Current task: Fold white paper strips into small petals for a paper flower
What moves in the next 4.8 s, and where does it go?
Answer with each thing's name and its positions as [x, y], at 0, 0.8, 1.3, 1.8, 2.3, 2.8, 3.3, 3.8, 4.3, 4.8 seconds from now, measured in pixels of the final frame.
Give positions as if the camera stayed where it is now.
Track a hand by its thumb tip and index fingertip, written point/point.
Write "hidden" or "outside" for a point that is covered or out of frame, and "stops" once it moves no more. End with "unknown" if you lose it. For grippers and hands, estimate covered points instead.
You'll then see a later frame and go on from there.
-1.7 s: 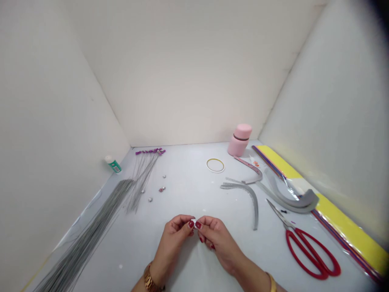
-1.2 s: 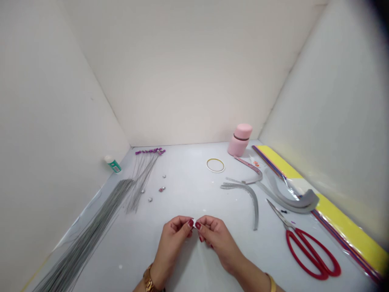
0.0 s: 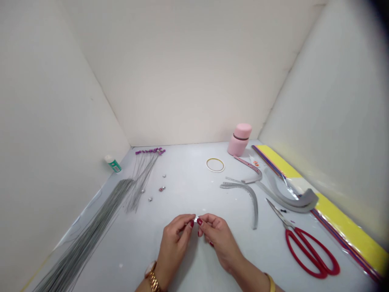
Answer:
left hand: [193, 224]/[198, 217] [193, 220]/[195, 225] [193, 220]/[195, 227] [192, 227]/[198, 226] [191, 220]/[196, 215] [192, 221]/[194, 222] [193, 221]/[193, 218] [191, 227]/[198, 225] [192, 227]/[199, 228] [195, 223]/[198, 221]

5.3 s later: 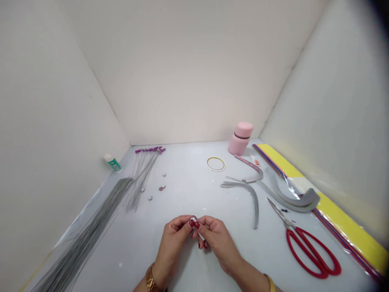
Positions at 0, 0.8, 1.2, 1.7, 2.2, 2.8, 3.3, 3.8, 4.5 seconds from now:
left hand: [195, 219]/[200, 224] [191, 227]/[198, 220] [191, 220]/[196, 216] [190, 220]/[193, 220] [193, 226]/[200, 220] [194, 220]/[197, 220] [193, 220]/[195, 220] [190, 218]/[189, 215] [190, 219]/[192, 217]

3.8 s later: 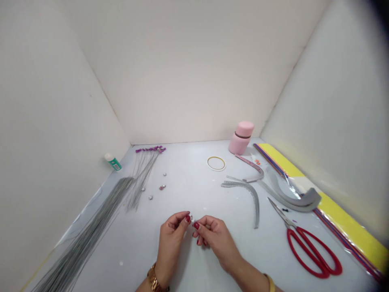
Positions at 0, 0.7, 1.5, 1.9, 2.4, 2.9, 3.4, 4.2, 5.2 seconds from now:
left hand: [190, 217]/[190, 214] [191, 218]/[192, 217] [191, 221]/[194, 217] [193, 221]/[195, 217] [193, 221]/[193, 217] [194, 219]/[196, 219] stops
right hand: [194, 222]/[196, 232] [195, 222]/[193, 230] [196, 225]/[195, 227] [197, 222]/[197, 229] [197, 219]/[196, 231] [197, 221]/[195, 225] [196, 221]/[193, 220] [195, 222]/[195, 223] [196, 221]/[198, 225]

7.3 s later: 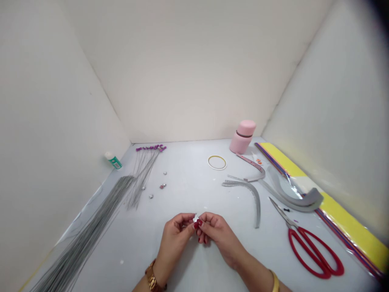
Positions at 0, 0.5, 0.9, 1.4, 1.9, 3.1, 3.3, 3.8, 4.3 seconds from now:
right hand: [197, 219]/[198, 229] [197, 218]/[199, 228] [197, 219]/[199, 222] [198, 222]/[199, 225] [198, 222]/[200, 227] [198, 221]/[200, 226] [201, 217]/[203, 223] stops

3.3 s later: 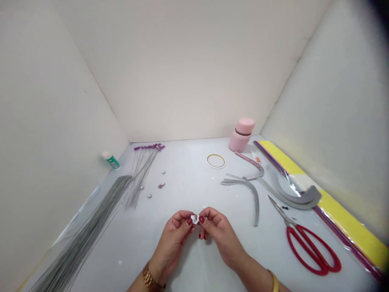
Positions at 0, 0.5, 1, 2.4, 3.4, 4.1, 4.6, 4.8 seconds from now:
right hand: [199, 217]/[201, 222] [200, 214]/[202, 218] [198, 217]/[200, 220] [198, 218]/[199, 218] [197, 216]/[200, 224] [198, 217]/[199, 225] [196, 217]/[199, 225] [201, 212]/[195, 231]

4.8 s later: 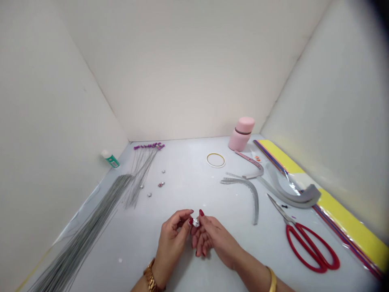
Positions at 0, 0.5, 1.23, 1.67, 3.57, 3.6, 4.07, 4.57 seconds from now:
right hand: [200, 210]/[194, 229] [197, 213]/[195, 234] [195, 226]/[192, 227] [198, 214]/[190, 237] [201, 210]/[194, 231] [201, 210]/[194, 232] [196, 216]/[195, 234] [197, 214]/[194, 233]

